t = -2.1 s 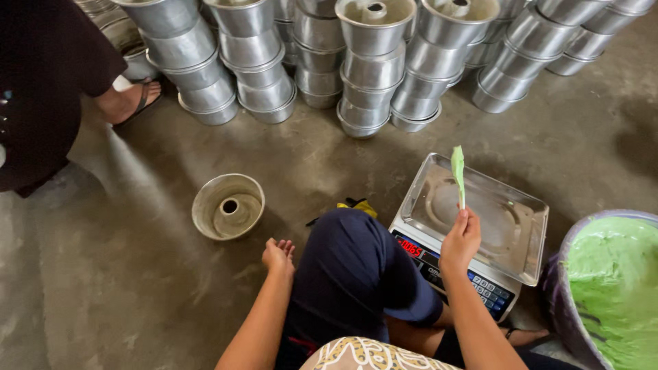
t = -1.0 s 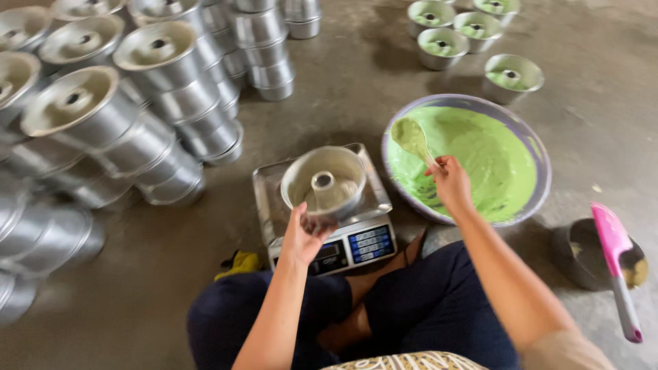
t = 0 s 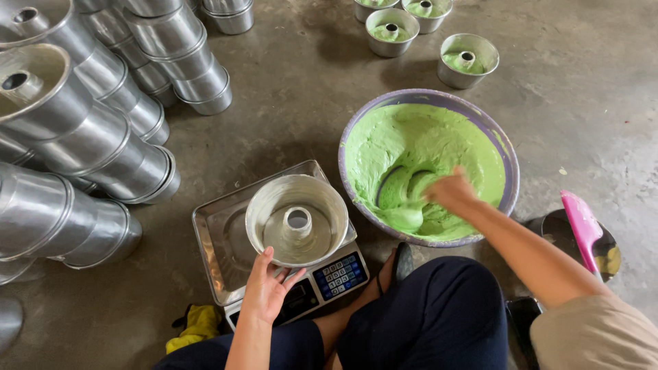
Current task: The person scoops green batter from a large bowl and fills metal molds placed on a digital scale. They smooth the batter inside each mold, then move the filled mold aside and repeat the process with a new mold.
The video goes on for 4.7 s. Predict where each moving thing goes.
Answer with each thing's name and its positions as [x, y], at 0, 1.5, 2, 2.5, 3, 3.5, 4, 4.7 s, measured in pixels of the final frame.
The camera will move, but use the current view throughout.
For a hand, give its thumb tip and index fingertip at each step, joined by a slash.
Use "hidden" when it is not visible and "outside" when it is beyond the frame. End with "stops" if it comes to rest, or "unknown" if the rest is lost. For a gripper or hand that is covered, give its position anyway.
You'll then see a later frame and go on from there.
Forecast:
batter-coated plastic spoon: [409, 211] [389, 164] [404, 153] [391, 166] [432, 214] [406, 220] [418, 115] [395, 162]
small metal ring mold: [297, 221] [326, 200] [397, 188] [394, 196] [358, 189] [352, 186] [366, 184] [387, 184]
left hand: [269, 251]/[278, 245] [299, 228]/[293, 219] [364, 203]/[365, 198] [365, 216]/[351, 205] [327, 218]/[332, 213] [329, 217]/[326, 208] [340, 208]/[338, 206] [358, 212]/[352, 207]
right hand: [434, 191]/[426, 194] [396, 178]/[394, 179] [462, 143]/[441, 139] [435, 167]/[428, 161] [453, 201]/[452, 199] [408, 218]/[408, 218] [448, 138]/[446, 131] [433, 162]/[420, 153]

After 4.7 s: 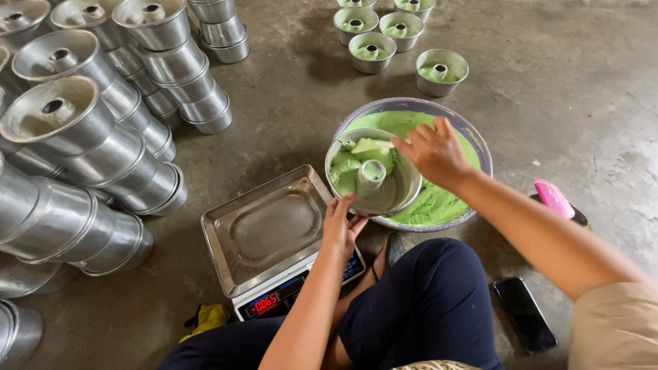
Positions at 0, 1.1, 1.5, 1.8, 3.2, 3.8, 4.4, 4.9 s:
batter-coated plastic spoon: [374, 147] [395, 211] [395, 121] [373, 147] [397, 206] [404, 205] [326, 210] [244, 215]
small metal ring mold: [373, 173] [344, 170] [347, 172] [359, 178] [267, 224] [267, 224] [263, 222] [263, 220]
left hand: [349, 197]/[344, 196] [323, 199]/[326, 197] [331, 200]/[331, 201] [352, 203]/[352, 206] [225, 271]/[221, 265] [231, 264]/[227, 257] [251, 246]/[242, 237] [243, 235]/[233, 229]
right hand: [405, 144]/[394, 138] [399, 210]/[402, 218] [419, 137]/[416, 136] [397, 143]/[392, 135] [402, 198]/[409, 199] [415, 196]/[417, 199] [261, 226]/[263, 222] [248, 215]/[242, 211]

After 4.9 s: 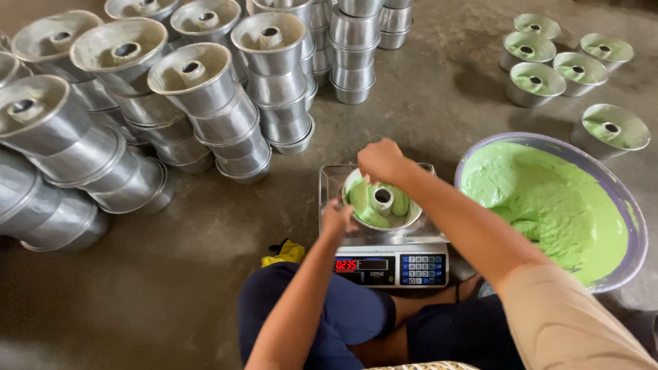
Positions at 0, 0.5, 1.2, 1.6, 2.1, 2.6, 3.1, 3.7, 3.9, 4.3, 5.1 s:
batter-coated plastic spoon: [368, 185] [375, 168] [374, 172] [364, 179] [364, 178] [387, 159] [429, 106] [462, 104] [464, 123] [479, 144] [485, 142]
small metal ring mold: [381, 197] [374, 198] [367, 202] [367, 201] [361, 199] [362, 188] [379, 146] [559, 120] stops
left hand: [355, 203]/[346, 193] [354, 215]/[350, 210] [359, 229]/[354, 224] [337, 199]/[329, 191] [334, 194]/[324, 186] [347, 196]/[344, 192] [383, 130]/[376, 131] [420, 169]/[422, 149] [417, 219]/[406, 195] [436, 224]/[423, 200] [438, 208]/[454, 197]
right hand: [372, 187]/[368, 181] [383, 151]/[389, 141] [385, 156]/[393, 152] [372, 167]/[380, 164] [379, 168]/[380, 169] [411, 175]/[407, 175] [439, 130]/[431, 128] [471, 133]/[463, 131] [475, 151]/[466, 151] [489, 175]/[480, 172] [492, 176]/[483, 174]

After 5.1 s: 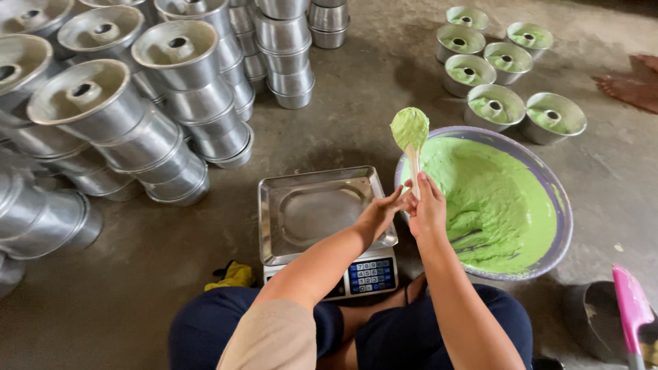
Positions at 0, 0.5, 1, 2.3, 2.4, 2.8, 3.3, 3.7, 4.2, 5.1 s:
batter-coated plastic spoon: [412, 142] [350, 155] [329, 161] [342, 155] [338, 154] [327, 158] [333, 159] [336, 159] [335, 159] [323, 162]
stack of metal ring molds: [134, 142] [134, 142] [134, 142] [135, 137] [138, 136] [142, 136] [142, 138] [139, 143] [108, 176] [17, 236]
yellow cloth: [232, 276] [232, 276] [229, 271] [206, 286] stops
left hand: [380, 210]/[395, 197] [237, 267]/[226, 267] [236, 263]/[228, 261] [169, 185]/[174, 191] [170, 184]/[176, 188] [172, 185]/[177, 189] [170, 186]/[174, 186] [167, 193]/[171, 192] [144, 223]/[150, 219] [83, 278]/[90, 271]
right hand: [422, 176]/[415, 174] [365, 187]/[359, 185] [344, 191]/[338, 188] [356, 183]/[350, 182] [354, 181]/[348, 181] [342, 182]/[335, 183] [347, 185]/[341, 185] [350, 184]/[345, 183] [350, 185]/[345, 185] [339, 188]/[334, 187]

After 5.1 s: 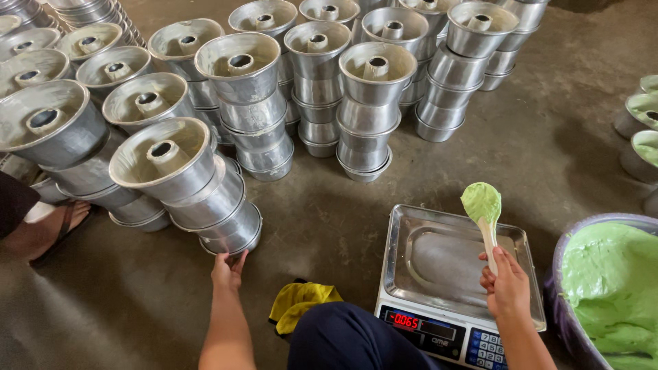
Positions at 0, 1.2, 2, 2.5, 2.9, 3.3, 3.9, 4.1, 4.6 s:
batter-coated plastic spoon: [485, 216] [439, 205] [355, 173] [368, 190] [396, 206] [425, 217] [495, 245] [521, 257] [592, 278]
large greased metal ring mold: [240, 67] [235, 69] [256, 93] [289, 133] [308, 158] [330, 168] [331, 167] [328, 165] [471, 217]
stack of metal ring molds: [255, 121] [272, 108] [281, 135] [302, 183] [315, 214] [333, 225] [332, 219] stops
left hand: [226, 246]/[230, 240] [277, 157]/[281, 162] [296, 184]/[296, 189] [308, 226]/[309, 225] [312, 250]/[313, 247] [316, 248]/[322, 250] [259, 219]/[262, 214] [273, 180]/[271, 184] [411, 265]/[412, 250]
right hand: [498, 251]/[489, 246] [454, 235]/[442, 232] [365, 201]/[352, 197] [375, 221]/[364, 214] [401, 240]/[390, 230] [427, 255]/[417, 244] [495, 284]/[482, 271] [525, 299]/[507, 285] [588, 331]/[574, 319]

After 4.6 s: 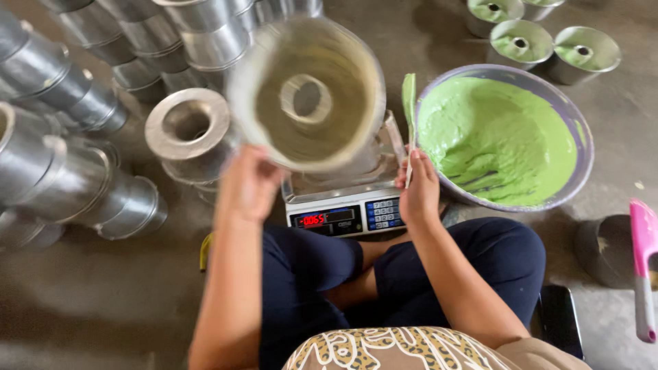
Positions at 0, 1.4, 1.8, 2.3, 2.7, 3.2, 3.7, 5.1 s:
batter-coated plastic spoon: [410, 115] [447, 158] [473, 166] [459, 185] [469, 108] [493, 87] [454, 116] [476, 169]
large greased metal ring mold: [306, 98] [370, 144] [374, 144] [366, 144] [396, 148] [464, 148] [453, 153] [392, 140]
left hand: [259, 152]/[259, 140] [348, 161]/[352, 160] [351, 159]/[352, 158] [341, 156]/[345, 157] [371, 156]/[365, 153] [433, 147]/[429, 150] [428, 157]/[402, 155] [371, 156]/[369, 150]
right hand: [416, 155]/[409, 152] [489, 143]/[472, 140] [507, 168]/[500, 169] [475, 186]/[475, 187] [478, 124]/[474, 122] [557, 84]/[536, 77] [504, 119]/[489, 111] [496, 158]/[495, 159]

